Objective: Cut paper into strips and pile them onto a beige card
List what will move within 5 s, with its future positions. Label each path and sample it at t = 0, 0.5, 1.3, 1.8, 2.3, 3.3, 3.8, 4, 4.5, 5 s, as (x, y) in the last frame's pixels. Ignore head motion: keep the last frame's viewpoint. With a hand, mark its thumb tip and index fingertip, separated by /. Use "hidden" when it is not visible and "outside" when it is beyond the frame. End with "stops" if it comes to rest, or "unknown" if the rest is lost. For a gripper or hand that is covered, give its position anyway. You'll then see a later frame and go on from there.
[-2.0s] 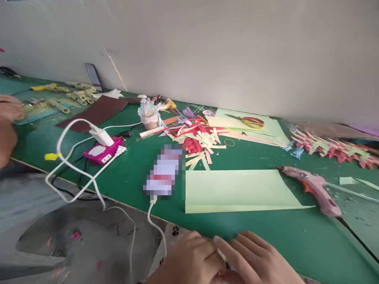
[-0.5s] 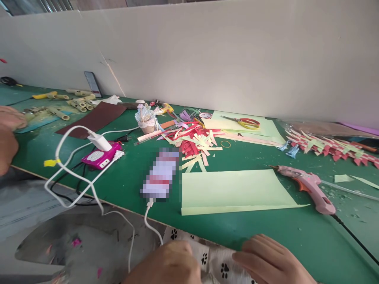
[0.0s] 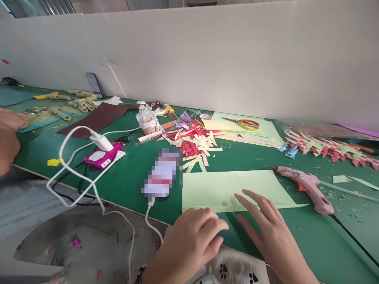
light green paper sheet: (235, 190) (245, 199) (248, 246) (221, 257) (231, 272) (234, 250) (213, 224) (206, 214) (221, 197) (249, 204)
left hand: (220, 235)/(225, 235) (219, 215)/(231, 206) (231, 240)/(211, 251) (187, 233)/(168, 249) (208, 248)/(190, 263) (191, 220)/(194, 237) (197, 222)/(209, 218) (221, 229)/(236, 220) (195, 204)/(210, 193) (217, 199)/(216, 170)
right hand: (243, 217)/(235, 201) (248, 212)/(239, 207) (253, 238)/(254, 257) (318, 232)/(322, 240) (261, 261)/(264, 270) unknown

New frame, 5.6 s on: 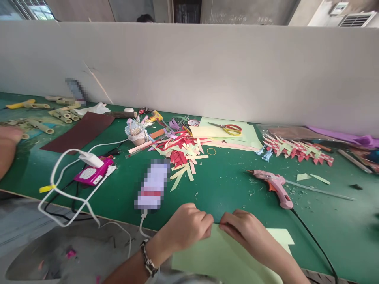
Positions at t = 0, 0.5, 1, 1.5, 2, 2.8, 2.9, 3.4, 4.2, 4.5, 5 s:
light green paper sheet: (225, 254) (228, 256) (222, 240) (216, 254) (217, 253) (229, 249) (236, 246) (258, 231) (228, 239) (221, 247) (243, 244)
left hand: (203, 218)/(202, 229) (210, 223)/(206, 219) (195, 223)/(186, 232) (207, 228)/(194, 238) (191, 220)/(185, 230) (208, 208)/(206, 218) (194, 200)/(195, 210) (155, 180)/(148, 165) (177, 201)/(180, 181) (212, 216)/(212, 224) (164, 197)/(167, 202)
right hand: (224, 221)/(226, 232) (230, 225)/(229, 234) (287, 220)/(284, 221) (216, 224)/(216, 238) (288, 221)/(288, 228) (238, 221)/(245, 235) (246, 223)/(252, 236) (285, 224)/(285, 233) (239, 218)/(238, 228) (226, 219)/(230, 233) (257, 222)/(262, 236)

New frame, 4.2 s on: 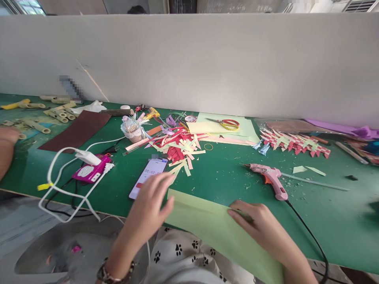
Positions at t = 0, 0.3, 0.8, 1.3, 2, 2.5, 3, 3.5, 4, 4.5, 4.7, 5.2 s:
light green paper sheet: (222, 230) (215, 238) (236, 235) (221, 230) (213, 223) (217, 225) (204, 223) (201, 228) (201, 228) (210, 225) (211, 225) (209, 219)
left hand: (172, 197)/(174, 177) (206, 210)/(206, 218) (159, 193)/(162, 198) (181, 206)/(200, 199) (178, 185)/(180, 172) (200, 160)/(208, 149) (206, 154)/(204, 162) (212, 158)/(207, 167) (212, 157)/(205, 166) (205, 155)/(201, 165) (205, 155)/(202, 165) (199, 150)/(197, 160)
right hand: (232, 211)/(232, 220) (220, 212)/(224, 225) (249, 213)/(254, 227) (234, 215)/(230, 209) (228, 202)/(230, 212) (211, 179)/(216, 180) (209, 159)/(214, 169) (212, 158)/(213, 169) (212, 158)/(214, 170) (210, 159)/(211, 169) (205, 165)/(211, 173) (208, 163)/(214, 174)

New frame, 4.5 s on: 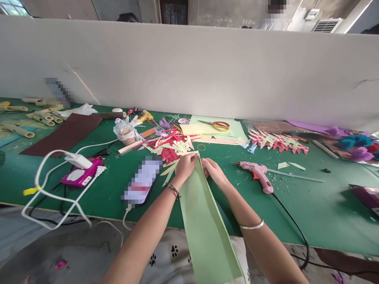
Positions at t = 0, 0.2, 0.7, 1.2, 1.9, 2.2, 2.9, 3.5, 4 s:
light green paper sheet: (204, 221) (205, 221) (203, 215) (205, 211) (202, 203) (203, 192) (200, 181) (190, 178) (186, 173)
narrow light green paper strip: hidden hidden (205, 174) (203, 173) (205, 171) (206, 168) (215, 169) (214, 173) (219, 177)
left hand: (198, 155)/(195, 164) (198, 155)/(196, 164) (192, 150)/(191, 160) (188, 149)/(188, 157) (177, 144)/(178, 155) (177, 143)/(179, 148) (189, 161)/(189, 161) (182, 166)/(184, 165) (181, 170)/(180, 165)
right hand: (202, 158)/(204, 168) (198, 164)/(204, 172) (201, 162)/(206, 172) (198, 168)/(206, 176) (200, 166)/(203, 175) (203, 167)/(211, 172) (210, 158)/(219, 169) (207, 169)/(221, 178) (219, 167)/(212, 178)

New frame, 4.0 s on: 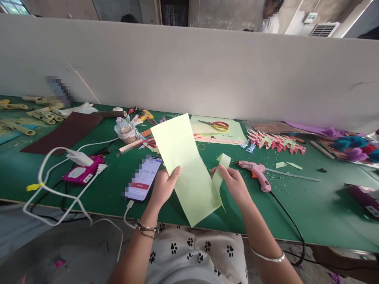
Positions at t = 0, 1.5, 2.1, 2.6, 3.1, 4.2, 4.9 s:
light green paper sheet: (187, 171) (167, 156) (173, 176) (197, 199) (187, 197) (205, 200) (209, 199)
narrow light green paper strip: (218, 175) (222, 167) (253, 157) (216, 97) (193, 131) stops
left hand: (181, 167)/(181, 163) (174, 167)/(173, 163) (172, 174)/(172, 170) (193, 191)/(199, 187) (183, 188)/(184, 180) (146, 169)/(158, 162) (195, 198)/(190, 202)
right hand: (218, 165)/(211, 175) (216, 179)/(213, 192) (247, 159)/(239, 156) (221, 106)/(217, 107) (211, 123)/(209, 118) (223, 207)/(215, 208) (217, 196)/(219, 201)

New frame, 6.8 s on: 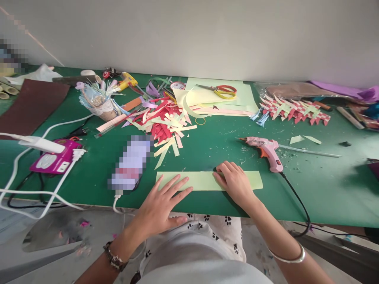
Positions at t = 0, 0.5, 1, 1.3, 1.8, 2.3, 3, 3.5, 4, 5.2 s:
light green paper sheet: (208, 181) (208, 181) (207, 180) (206, 179) (206, 181) (209, 181) (207, 180) (205, 179) (204, 180) (195, 190)
left hand: (189, 222)/(194, 187) (176, 216)/(180, 186) (163, 206)/(158, 198) (191, 197)/(189, 190) (194, 217)/(198, 189) (185, 216)/(189, 190) (181, 211)/(191, 189) (180, 208)/(190, 188) (217, 188)/(216, 171) (223, 177)/(212, 185)
right hand: (216, 171)/(219, 175) (216, 171)/(219, 175) (216, 172)/(219, 175) (216, 172)/(218, 174) (216, 171)/(218, 174) (203, 200)/(195, 182) (215, 216)/(209, 191) (259, 201)/(249, 188) (246, 179)/(242, 171) (271, 159)/(273, 158)

